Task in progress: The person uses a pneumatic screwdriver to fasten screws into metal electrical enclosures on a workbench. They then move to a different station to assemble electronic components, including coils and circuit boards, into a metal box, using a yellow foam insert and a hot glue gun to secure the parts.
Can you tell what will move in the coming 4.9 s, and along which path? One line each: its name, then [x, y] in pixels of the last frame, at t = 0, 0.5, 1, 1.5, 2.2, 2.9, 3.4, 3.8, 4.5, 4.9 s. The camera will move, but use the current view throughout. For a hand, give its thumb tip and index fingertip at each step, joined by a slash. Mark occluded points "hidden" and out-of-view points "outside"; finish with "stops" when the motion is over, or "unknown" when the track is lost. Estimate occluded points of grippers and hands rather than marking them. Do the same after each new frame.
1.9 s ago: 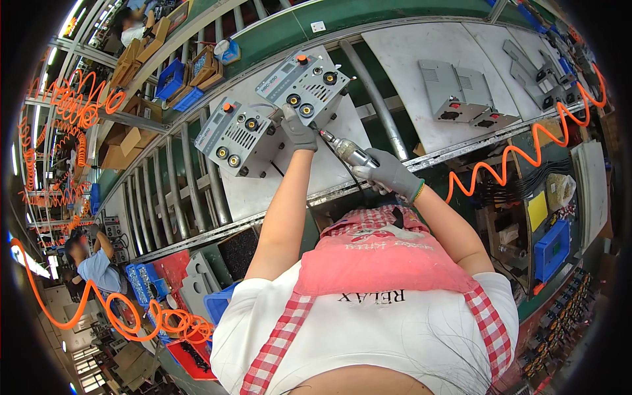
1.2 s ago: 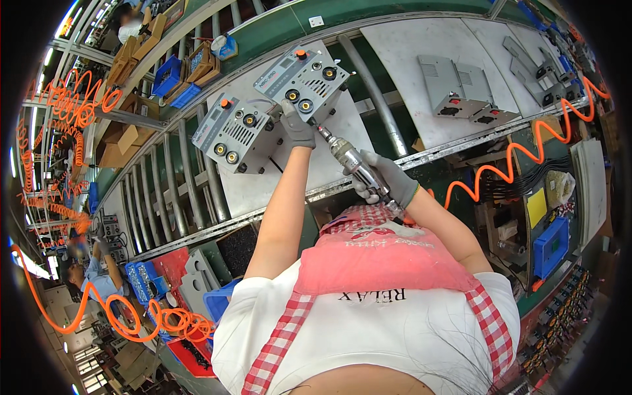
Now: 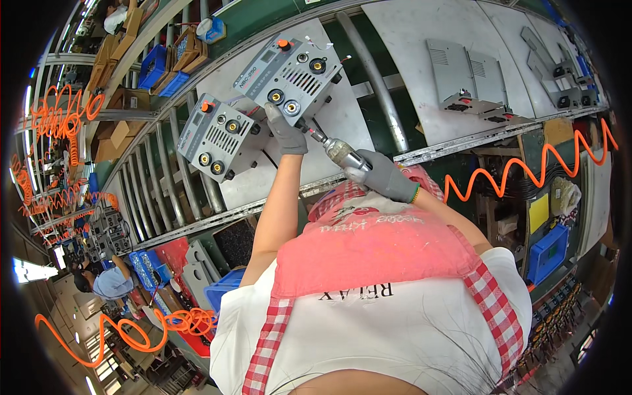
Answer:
silver pneumatic screwdriver: [346, 156] [344, 156] [358, 161] [366, 184] [384, 163] [388, 122] [382, 119] [379, 125] [373, 123] [370, 121]
grey welder enclosure with orange knob: [290, 80] [289, 80] [289, 82] [289, 82] [289, 82] [289, 82] [284, 89] [280, 94] [276, 97] [273, 95]
left hand: [267, 105]/[278, 93] [269, 104]/[278, 93] [289, 132]/[290, 126] [310, 139]/[321, 142] [334, 125]/[340, 129] [357, 103]/[352, 118] [323, 52]/[309, 58] [319, 55]/[305, 62] [316, 56]/[302, 65] [312, 58]/[297, 65]
right hand: [344, 173]/[348, 167] [342, 172]/[347, 166] [362, 186]/[367, 171] [368, 208]/[372, 189] [389, 183]/[390, 172] [397, 137]/[394, 134] [390, 134]/[390, 127] [385, 140]/[388, 133] [378, 139]/[380, 131] [375, 131]/[375, 132]

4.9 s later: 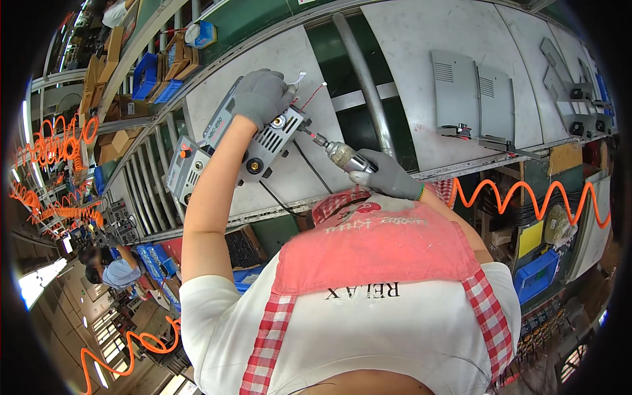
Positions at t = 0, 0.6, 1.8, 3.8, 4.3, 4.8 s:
silver pneumatic screwdriver: [350, 159] [421, 178] hidden [472, 184] stops
black power cord: [276, 200] [276, 200] [276, 200] [271, 184] [272, 201] [249, 187]
black power cord: [317, 173] [317, 173] [317, 173] [317, 173] [317, 173] [277, 170]
left hand: [290, 88]/[276, 95] [233, 86]/[232, 70] [240, 259]/[237, 248] [288, 188]/[283, 187] [259, 191]/[254, 193] [286, 202]/[275, 192]
right hand: [350, 177]/[354, 170] [442, 209]/[430, 181] [464, 159]/[471, 151] [337, 218]/[345, 214] [301, 215]/[312, 213] [312, 211]/[300, 205]

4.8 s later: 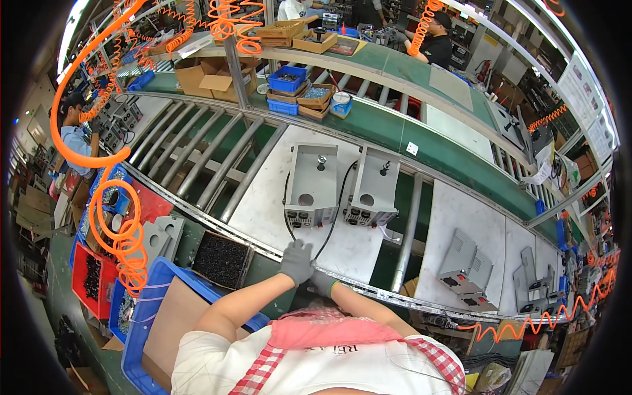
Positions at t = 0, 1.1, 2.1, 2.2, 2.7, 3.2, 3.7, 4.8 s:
grey welder enclosure with orange knob: [374, 188] [377, 186] [266, 140] stops
white pallet board: [314, 207] [320, 207] [296, 178] [291, 174] [220, 143] stops
black power cord: [290, 227] [238, 202] [238, 202] [238, 202] hidden hidden hidden hidden
black power cord: [329, 233] [361, 201] [361, 201] [361, 201] hidden hidden hidden hidden
white pallet board: [462, 251] [462, 251] [462, 251] [462, 251] [462, 251] [463, 256] [441, 248] [421, 239]
left hand: [315, 260]/[311, 247] [326, 255]/[324, 247] [306, 251]/[307, 237] [302, 249]/[301, 239] [394, 289]/[404, 282] [408, 300]/[419, 288] [380, 293]/[376, 280] [452, 372]/[455, 369]
right hand: [307, 287]/[300, 276] [387, 196]/[387, 189] [379, 249]/[374, 249] [383, 258]/[379, 257] [423, 336]/[429, 330] [529, 369]/[525, 372] [472, 359]/[471, 365] [492, 367]/[490, 354]

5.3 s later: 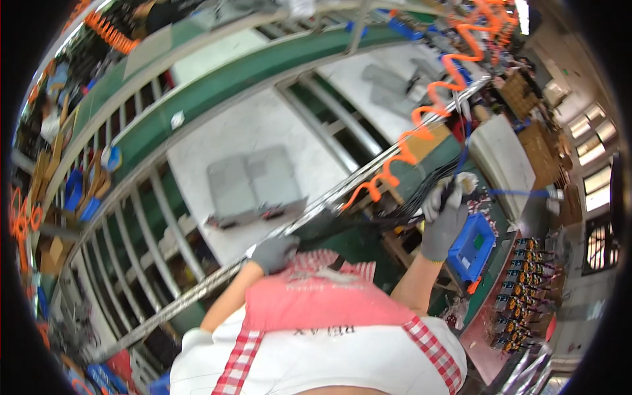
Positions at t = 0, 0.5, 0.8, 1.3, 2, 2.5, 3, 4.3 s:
black cord with blue leads: [434, 204] [231, 220] [227, 222] [225, 228] [235, 236] stops
black cord with blue leads: [449, 190] [265, 215] [253, 223] [246, 233] [303, 209] [299, 204] [307, 205] [284, 208]
left hand: [293, 253]/[294, 244] [233, 227]/[227, 205] [237, 229]/[237, 222] [242, 226]/[238, 230] [266, 205]/[258, 190] [288, 208]/[289, 196] [289, 203]/[294, 198] [285, 205]/[283, 203]
right hand: [457, 186]/[442, 176] [255, 224]/[255, 229] [243, 230]/[250, 231] [242, 237]/[248, 234] [299, 211]/[302, 216] [296, 208]/[298, 209] [305, 208]/[304, 210] [283, 217]/[287, 220]

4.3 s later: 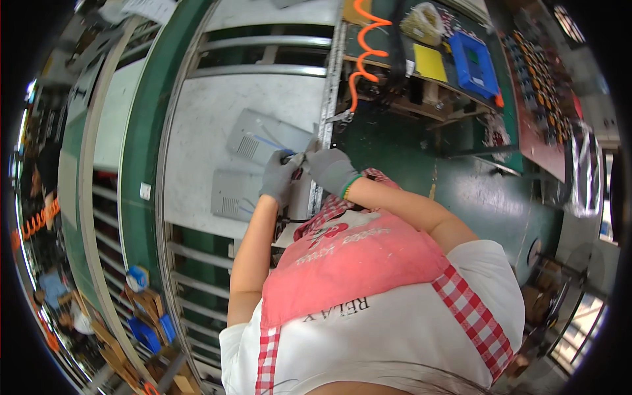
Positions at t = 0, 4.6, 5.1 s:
right hand: [309, 166]/[313, 165] [525, 285]/[523, 282] [552, 337]/[552, 334]

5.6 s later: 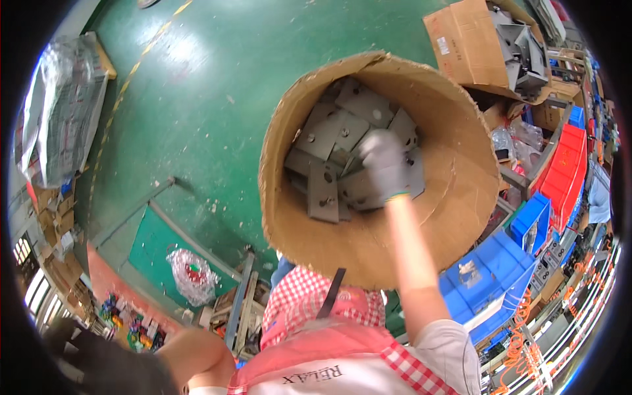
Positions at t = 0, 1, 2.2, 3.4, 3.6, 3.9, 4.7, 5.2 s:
grey metal plate with hole and spindle: hidden [344, 221] [261, 381] [274, 387] [264, 376] stops
grey metal plate with hole and spindle: [363, 188] [366, 178] [384, 188] [246, 367] [248, 366] [248, 376] stops
left hand: [88, 366]/[62, 312] [327, 222]/[323, 215] [254, 382]/[247, 377] [272, 390]/[274, 388] [256, 379]/[257, 377] [254, 374]/[251, 377] [296, 374]/[293, 374] [301, 365]/[299, 364]
right hand: [371, 148]/[368, 147] [357, 173]/[362, 167] [382, 183]/[391, 168] [229, 375]/[230, 370] [226, 370]/[221, 369] [241, 375]/[237, 376] [248, 376]/[246, 377] [247, 373]/[246, 373]

